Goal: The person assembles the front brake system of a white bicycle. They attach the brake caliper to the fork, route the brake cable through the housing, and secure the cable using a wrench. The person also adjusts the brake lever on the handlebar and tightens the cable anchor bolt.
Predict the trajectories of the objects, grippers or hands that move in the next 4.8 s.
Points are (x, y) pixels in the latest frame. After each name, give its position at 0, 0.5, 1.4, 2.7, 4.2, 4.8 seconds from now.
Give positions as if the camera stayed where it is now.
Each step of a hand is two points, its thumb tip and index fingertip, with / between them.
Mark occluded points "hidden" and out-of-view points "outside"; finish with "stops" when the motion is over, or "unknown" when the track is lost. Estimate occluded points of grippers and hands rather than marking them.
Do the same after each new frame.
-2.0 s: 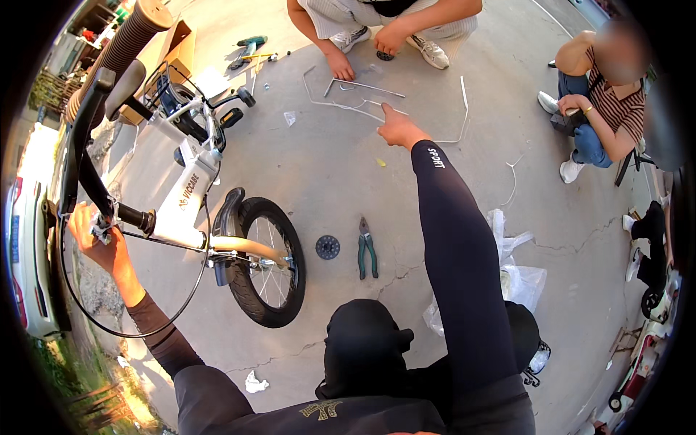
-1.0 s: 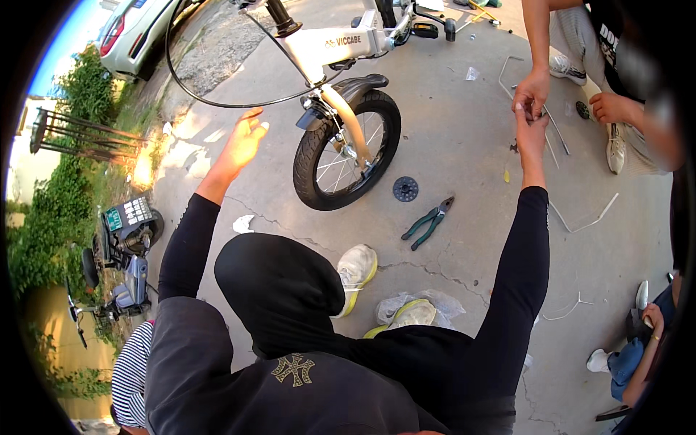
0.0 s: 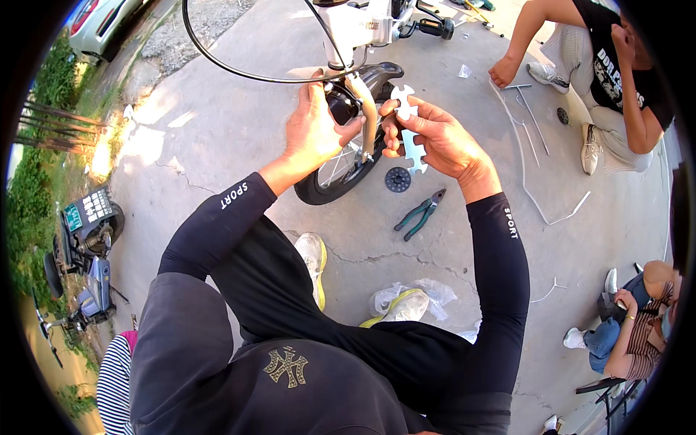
flat silver multi-size wrench: (409, 129) (393, 110) (392, 78) (404, 90) (382, 92) (392, 100)
right hand: (401, 111)/(385, 111) (387, 104)/(379, 108) (390, 82)/(389, 82) (398, 90)/(403, 88) (358, 87)/(368, 100) (371, 99)/(378, 110)

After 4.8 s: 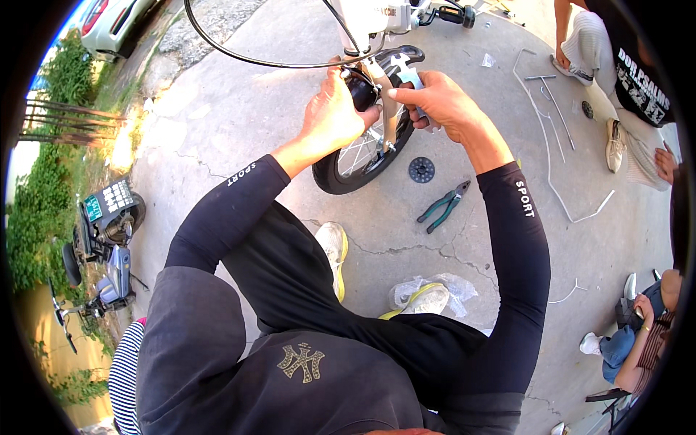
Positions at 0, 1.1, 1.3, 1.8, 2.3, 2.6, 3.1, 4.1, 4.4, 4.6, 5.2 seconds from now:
flat silver multi-size wrench: (414, 87) (400, 100) (406, 103) (398, 86) (398, 102) (423, 74) (404, 84) (446, 158) (472, 188) stops
left hand: (375, 110)/(340, 63) (376, 110)/(339, 61) (375, 110)/(340, 60) (381, 108)/(345, 65) (377, 110)/(337, 67) (377, 111)/(339, 60) (381, 109)/(344, 60) (383, 113)/(344, 59) (391, 123)/(342, 59) (386, 124)/(347, 57) (360, 78)/(358, 61)
right hand: (392, 86)/(400, 98) (400, 106)/(404, 103) (406, 115)/(408, 112) (412, 83)/(416, 78) (404, 114)/(408, 108) (423, 89)/(427, 86) (417, 88)/(424, 83) (443, 164)/(447, 160) (405, 92)/(410, 82) (387, 84)/(395, 84) (401, 92)/(397, 83)

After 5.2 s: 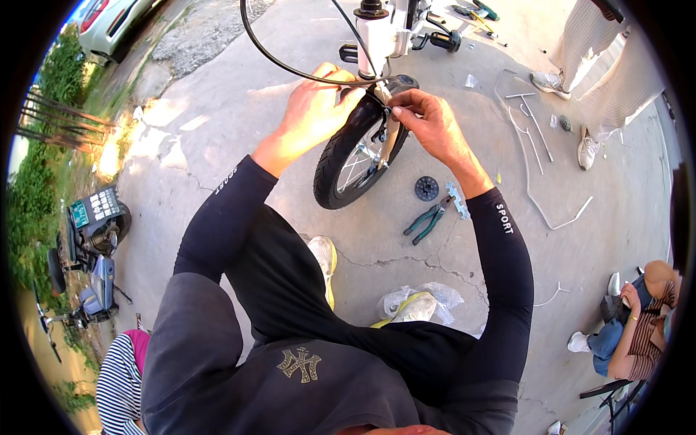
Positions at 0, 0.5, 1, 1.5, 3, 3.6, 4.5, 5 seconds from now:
flat silver multi-size wrench: (458, 200) (458, 200) (458, 200) (458, 200) (458, 200) (459, 164) (428, 94) (413, 124)
small white bicycle: (381, 37) (380, 37) (380, 38) (377, 36) (376, 52) (373, 42) stops
left hand: (358, 98)/(356, 82) (384, 100)/(379, 96) (369, 114)/(347, 70) (375, 141)/(334, 81) (373, 144)/(333, 96) (365, 143)/(327, 93) stops
right hand: (395, 112)/(391, 104) (380, 113)/(387, 108) (401, 111)/(396, 103) (394, 113)/(395, 105) (462, 171)/(463, 169) (452, 173)/(455, 169) (409, 85)/(408, 81) (408, 131)/(408, 123)

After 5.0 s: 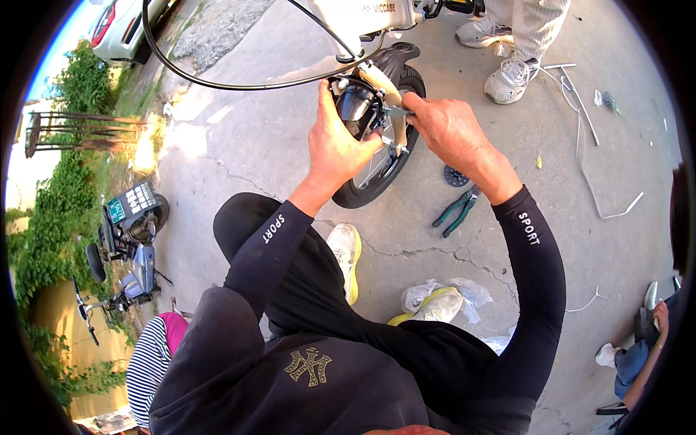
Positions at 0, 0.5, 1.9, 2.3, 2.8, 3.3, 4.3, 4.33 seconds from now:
flat silver multi-size wrench: (401, 110) (411, 68) (419, 88) (426, 94) (424, 89) (485, 185) (481, 208) (481, 208)
small white bicycle: (364, 15) (369, 14) (373, 13) (375, 11) (378, 6) (389, 23) stops
black brake cable with metal end: (324, 26) (324, 26) (324, 26) (324, 26) (324, 26) (324, 26) (104, 60) (112, 49)
left hand: (378, 131)/(323, 81) (377, 132)/(327, 79) (380, 129)/(331, 77) (386, 131)/(330, 76) (399, 133)/(336, 82) (275, 55)/(262, 47) (84, 67)/(100, 41) (90, 57)/(107, 31)
right hand: (419, 113)/(419, 104) (386, 77)/(406, 89) (387, 78)/(391, 87) (396, 81)/(397, 89) (402, 76)/(406, 89) (474, 171)/(490, 164) (153, 50)/(157, 37) (159, 38)/(168, 25)

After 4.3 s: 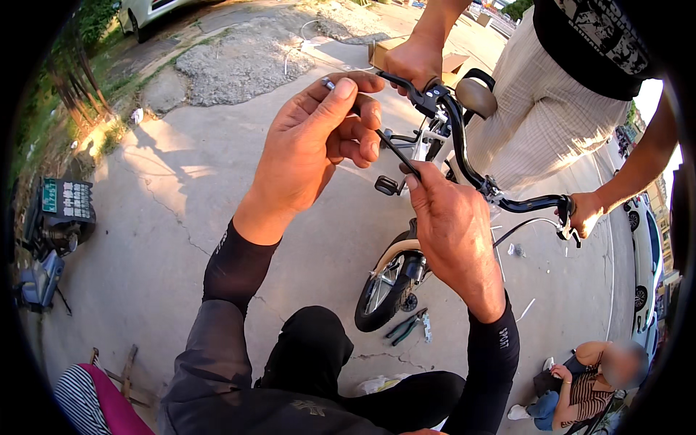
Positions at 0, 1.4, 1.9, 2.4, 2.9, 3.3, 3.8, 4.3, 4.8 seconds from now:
small white bicycle: (437, 158) (437, 158) (437, 158) (437, 158) (437, 158) (437, 158) (437, 158) (420, 202) (420, 213)
black brake cable with metal end: (396, 151) (416, 197) (407, 215) (337, 342) (342, 333) (434, 340) (475, 193) (490, 182) (488, 154)
left hand: (338, 85)/(373, 92) (327, 111)/(339, 116) (366, 185)/(353, 185) (287, 390)/(281, 375) (290, 381)/(284, 373) (313, 369)/(309, 359) (353, 108)/(373, 116) (404, 72)/(444, 77) (425, 79)/(447, 83)
right hand: (413, 187)/(415, 178) (345, 151)/(360, 140) (381, 207)/(394, 206) (332, 375)/(343, 371) (343, 365)/(351, 361) (373, 358)/(369, 350) (447, 174)/(449, 162) (454, 165)/(456, 159) (438, 162)/(437, 144)

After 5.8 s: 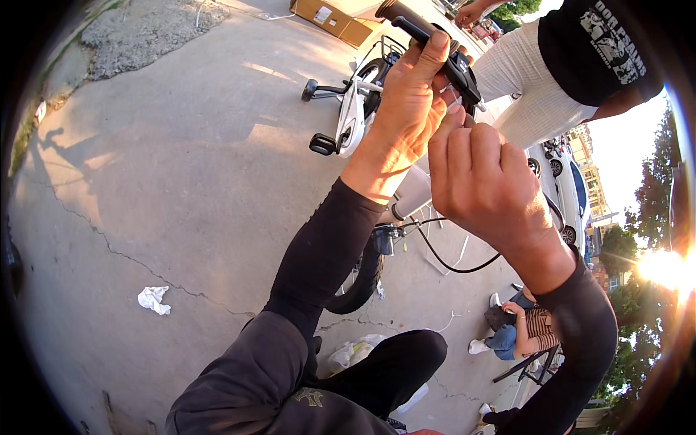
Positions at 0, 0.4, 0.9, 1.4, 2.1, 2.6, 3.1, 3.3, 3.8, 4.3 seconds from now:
small white bicycle: (411, 191) (408, 188) (403, 182) (400, 174) stops
black brake cable with metal end: (456, 105) (498, 146) (545, 205) (526, 167) (497, 123) (491, 126) (488, 133) (489, 123) (473, 111) (474, 108)
left hand: (439, 36)/(450, 43) (436, 41)/(454, 52) (452, 99)/(451, 69) (442, 73)/(462, 54) (432, 76)/(449, 55) (427, 73)/(443, 45) (438, 98)/(457, 88) (438, 98)/(464, 82) stops
right hand: (470, 132)/(467, 115) (471, 121)/(468, 107) (472, 120)/(473, 111) (479, 117)/(478, 102) (489, 126)/(488, 124) (479, 119)/(474, 115) (472, 131)/(477, 120) (473, 117)/(481, 104) (468, 108)/(474, 107) (465, 108)/(464, 105)

